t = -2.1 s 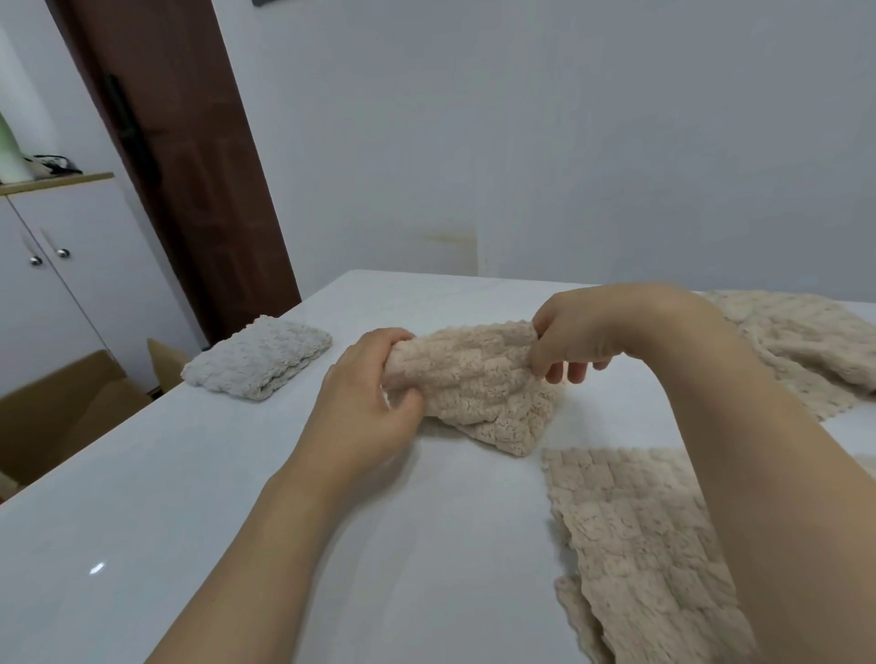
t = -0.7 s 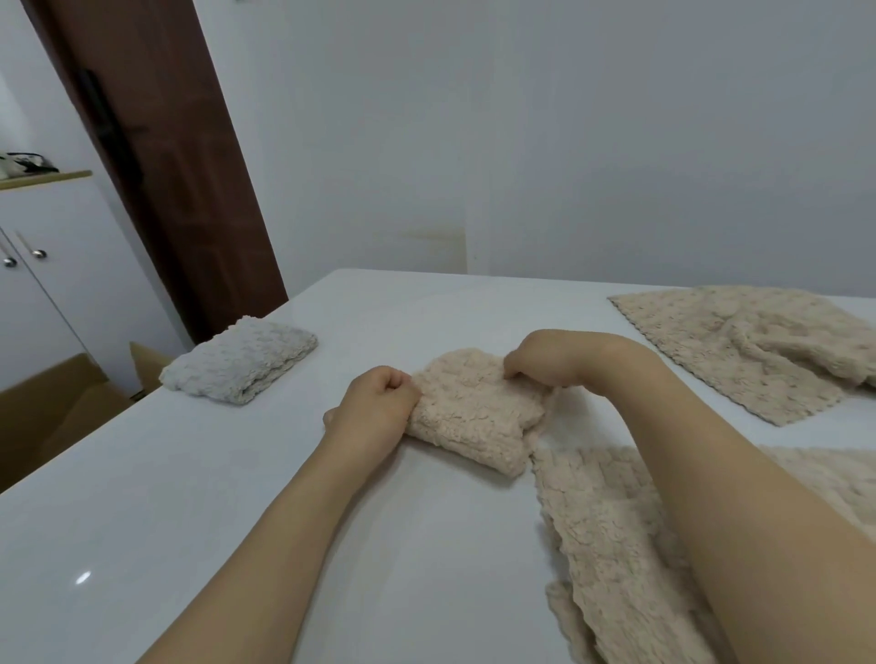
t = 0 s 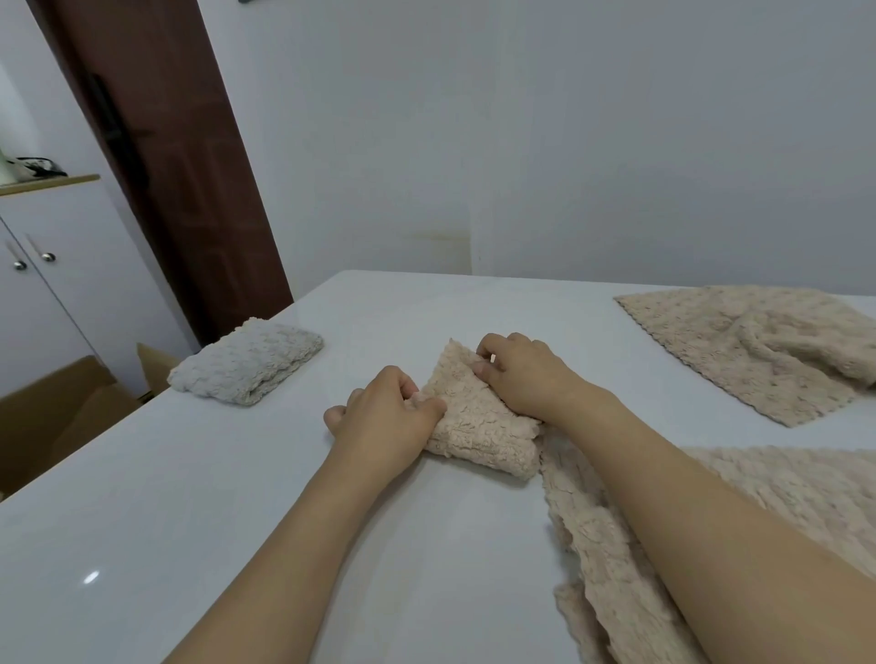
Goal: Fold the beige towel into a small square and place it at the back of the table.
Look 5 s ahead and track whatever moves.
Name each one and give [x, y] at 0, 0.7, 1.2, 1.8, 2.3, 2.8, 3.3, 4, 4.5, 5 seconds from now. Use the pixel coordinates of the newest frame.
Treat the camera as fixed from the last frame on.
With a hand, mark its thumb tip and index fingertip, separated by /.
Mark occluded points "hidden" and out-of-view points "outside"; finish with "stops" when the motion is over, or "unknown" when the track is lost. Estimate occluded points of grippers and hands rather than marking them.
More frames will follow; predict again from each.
beige textured towel: [478, 413] [482, 412] [481, 420] [456, 399] [470, 385] [464, 393] [464, 395] [472, 381] [471, 376] [490, 362]
left hand: [434, 387]/[415, 398] [422, 381]/[419, 395] [406, 391]/[411, 394] [385, 385]/[385, 377] [462, 419]/[453, 388] [444, 429]/[455, 412] [468, 429]/[447, 417] [415, 353]/[417, 356] [448, 345]/[436, 357] [448, 333]/[442, 350]
right hand: [475, 361]/[479, 362] [481, 366]/[491, 366] [490, 375]/[511, 387] [480, 361]/[499, 373] [487, 345]/[509, 365] [491, 352]/[511, 367] [494, 348]/[528, 360] [488, 332]/[519, 358] [494, 318]/[502, 338] [542, 336]/[553, 299]

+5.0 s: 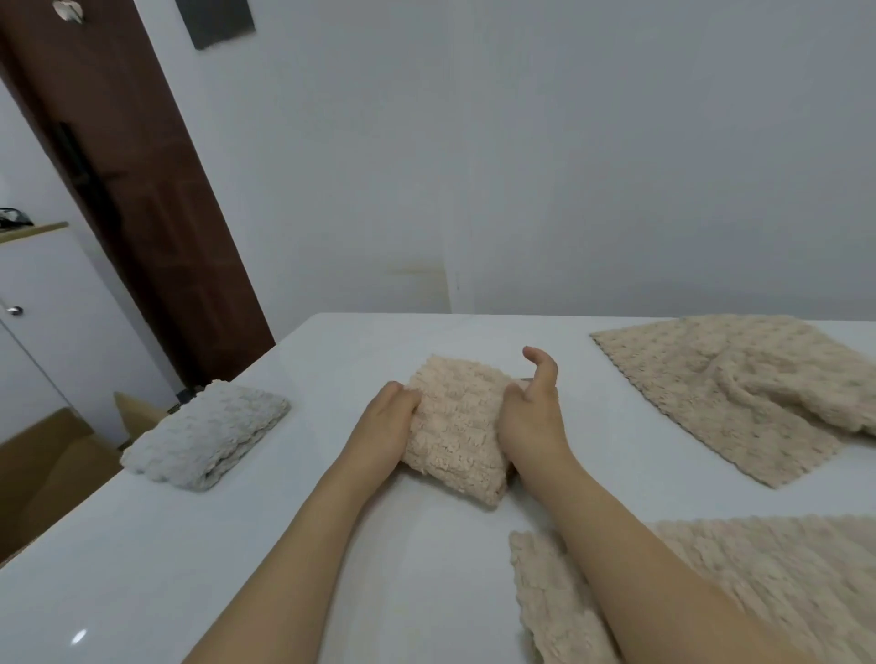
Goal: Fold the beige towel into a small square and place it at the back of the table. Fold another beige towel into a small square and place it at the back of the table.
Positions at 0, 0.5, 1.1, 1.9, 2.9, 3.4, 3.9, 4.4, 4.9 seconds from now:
beige textured towel: [458, 426] [507, 319] [516, 329] stops
beige textured towel: [746, 386] [746, 386] [746, 386] [746, 386] [717, 401] [692, 372] [517, 499] outside outside
left hand: [415, 392]/[408, 412] [468, 310]/[464, 321] [501, 324]/[501, 318] [498, 322]/[496, 310] [617, 343]/[609, 328] [571, 293]/[582, 288] [135, 411]/[94, 402] outside unknown
right hand: [513, 390]/[522, 349] [549, 304]/[542, 277] [542, 316]/[541, 321] [526, 321]/[531, 312] [706, 336]/[713, 326] [700, 280]/[711, 278] [609, 401]/[651, 354] [478, 254]/[469, 267] [581, 474]/[581, 506]

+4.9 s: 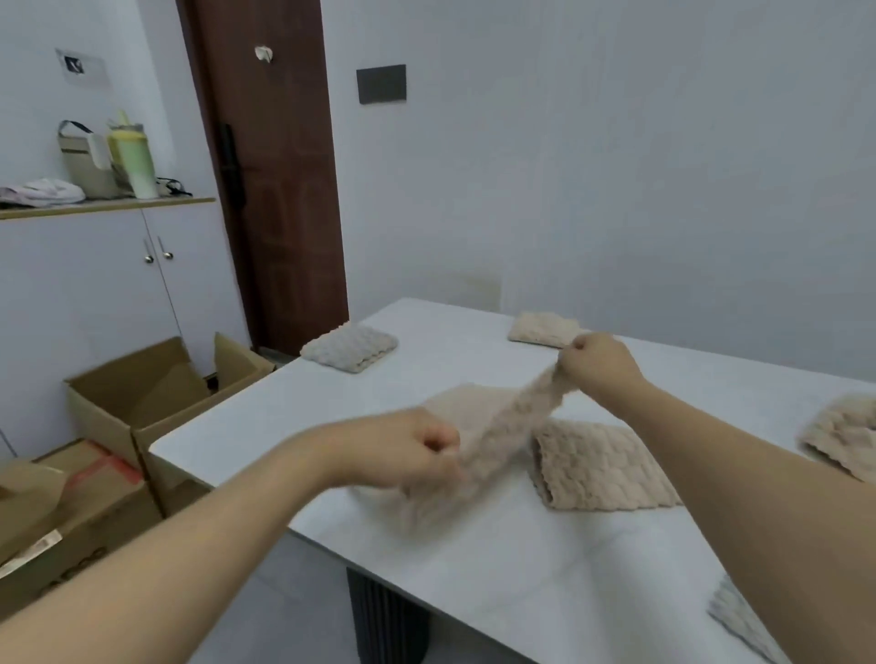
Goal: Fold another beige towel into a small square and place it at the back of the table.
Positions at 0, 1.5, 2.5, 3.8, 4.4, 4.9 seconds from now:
beige textured towel: [479, 438] [440, 462] [435, 445] [432, 440] [441, 430] [427, 442]
left hand: [464, 472]/[428, 461] [370, 451]/[355, 454] [352, 425]/[356, 428] [342, 420]/[345, 426] [448, 417]/[437, 396] [414, 491]/[397, 427]
right hand: [575, 361]/[572, 372] [483, 378]/[476, 388] [480, 373]/[481, 382] [459, 405]/[453, 389] [467, 406]/[462, 385] [467, 404]/[462, 385]

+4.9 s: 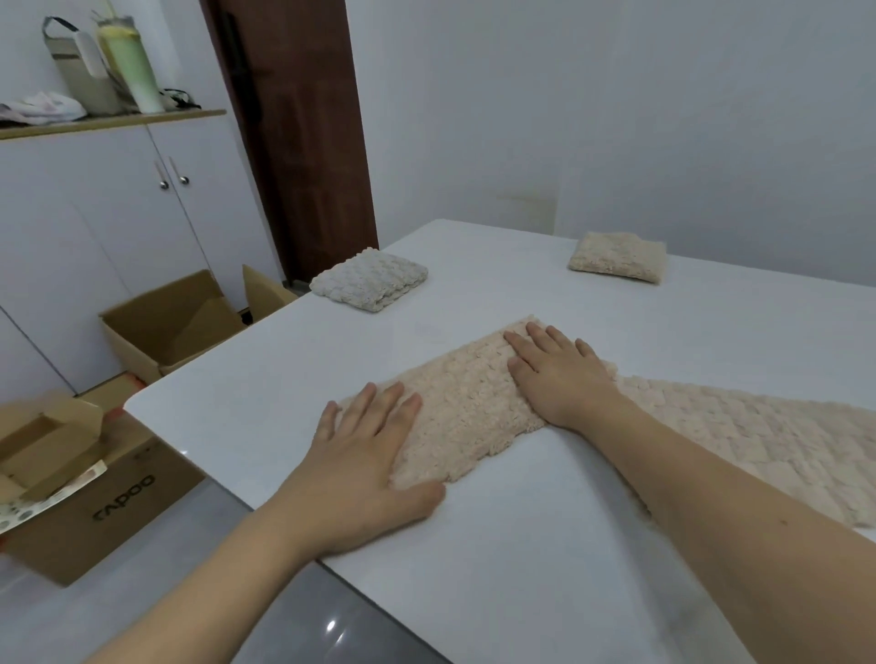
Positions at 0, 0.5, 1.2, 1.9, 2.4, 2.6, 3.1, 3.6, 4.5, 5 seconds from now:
beige textured towel: [461, 408] [471, 392] [489, 380] [520, 368] [512, 371] [517, 370] [521, 377] [537, 379] [604, 346] [607, 348]
left hand: [441, 482]/[420, 387] [367, 421]/[398, 406] [376, 397]/[385, 389] [537, 319]/[539, 315] [488, 322]/[489, 318] [494, 317]/[493, 307] [493, 337]/[484, 343] [513, 340]/[496, 350] [561, 339]/[576, 303] [569, 335]/[570, 328]
right hand: [515, 355]/[508, 328] [490, 408]/[474, 395] [483, 404]/[480, 407] [613, 307]/[574, 351] [589, 342]/[601, 376] [585, 338]/[598, 374] [596, 349]/[588, 358] [579, 334]/[578, 333] [645, 306]/[626, 256] [607, 289]/[610, 281]

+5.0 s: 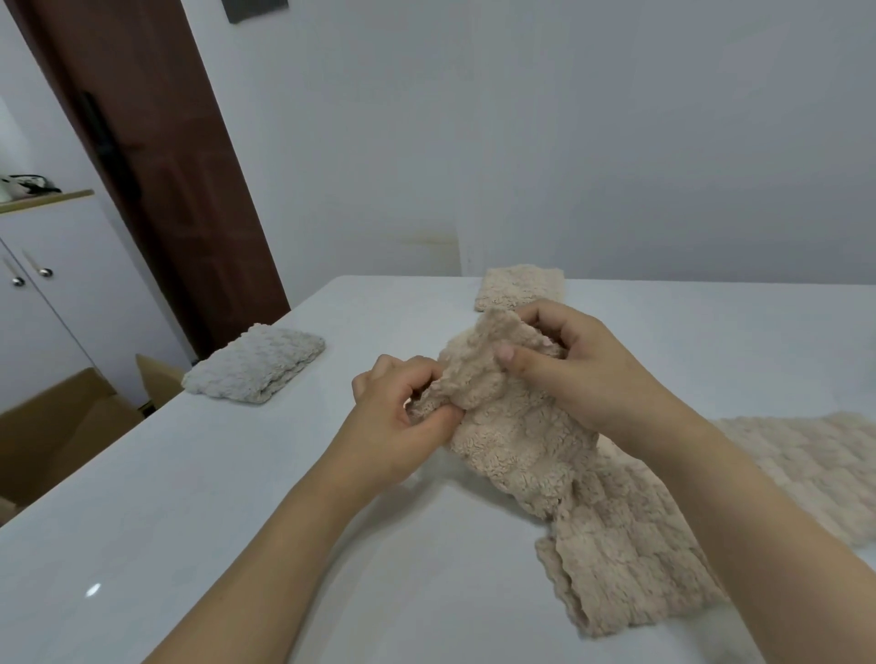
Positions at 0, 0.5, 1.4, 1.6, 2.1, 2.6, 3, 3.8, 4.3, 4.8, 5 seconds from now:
beige textured towel: [509, 415] [501, 416] [488, 415] [498, 416] [493, 448] [506, 388] [502, 396] [510, 395] [479, 408] [465, 433] [459, 430]
left hand: [467, 406]/[467, 396] [443, 372]/[429, 411] [421, 365]/[416, 394] [431, 366]/[433, 388] [446, 389]/[411, 387] [501, 454]/[455, 335] [433, 421]/[460, 361] [459, 402]/[436, 433] [442, 385]/[463, 393] [431, 372]/[451, 382] [416, 367]/[428, 374]
right hand: [493, 349]/[495, 339] [532, 323]/[525, 326] [516, 332]/[486, 292] [531, 325]/[499, 281] [480, 362]/[485, 410] [541, 340]/[530, 348] [548, 350]/[547, 364] [559, 346]/[555, 364] [526, 344]/[519, 356] [497, 355]/[491, 358] [505, 356]/[503, 386]

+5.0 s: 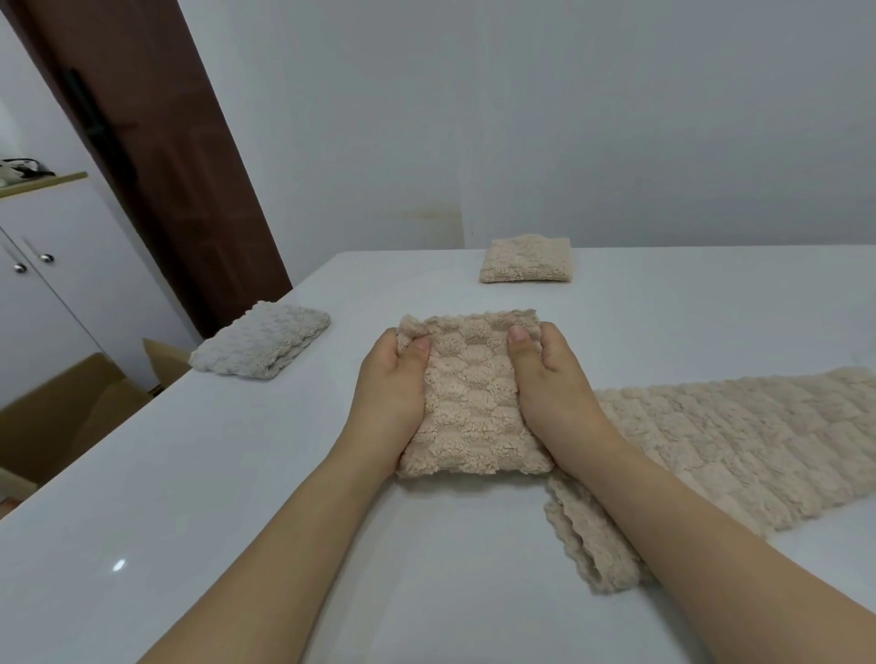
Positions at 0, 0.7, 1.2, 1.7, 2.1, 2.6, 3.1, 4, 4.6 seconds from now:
beige textured towel: [469, 397] [431, 509] outside outside outside outside outside hidden hidden
beige textured towel: [723, 455] [723, 455] [723, 455] [723, 455] [723, 455] [723, 455] [740, 462] outside [750, 334]
left hand: [424, 337]/[435, 344] [376, 426]/[370, 471] [310, 638]/[299, 624] [281, 653]/[265, 616] [502, 424]/[477, 389] [658, 407]/[614, 375] [649, 415]/[634, 424] [755, 228]/[774, 238] [626, 326]/[628, 336]
right hand: [514, 323]/[512, 354] [479, 422]/[495, 432] [512, 573]/[503, 601] [517, 586]/[509, 571] [725, 394]/[675, 377] [742, 377]/[716, 358] [768, 376]/[770, 392] outside [797, 249]/[787, 257]

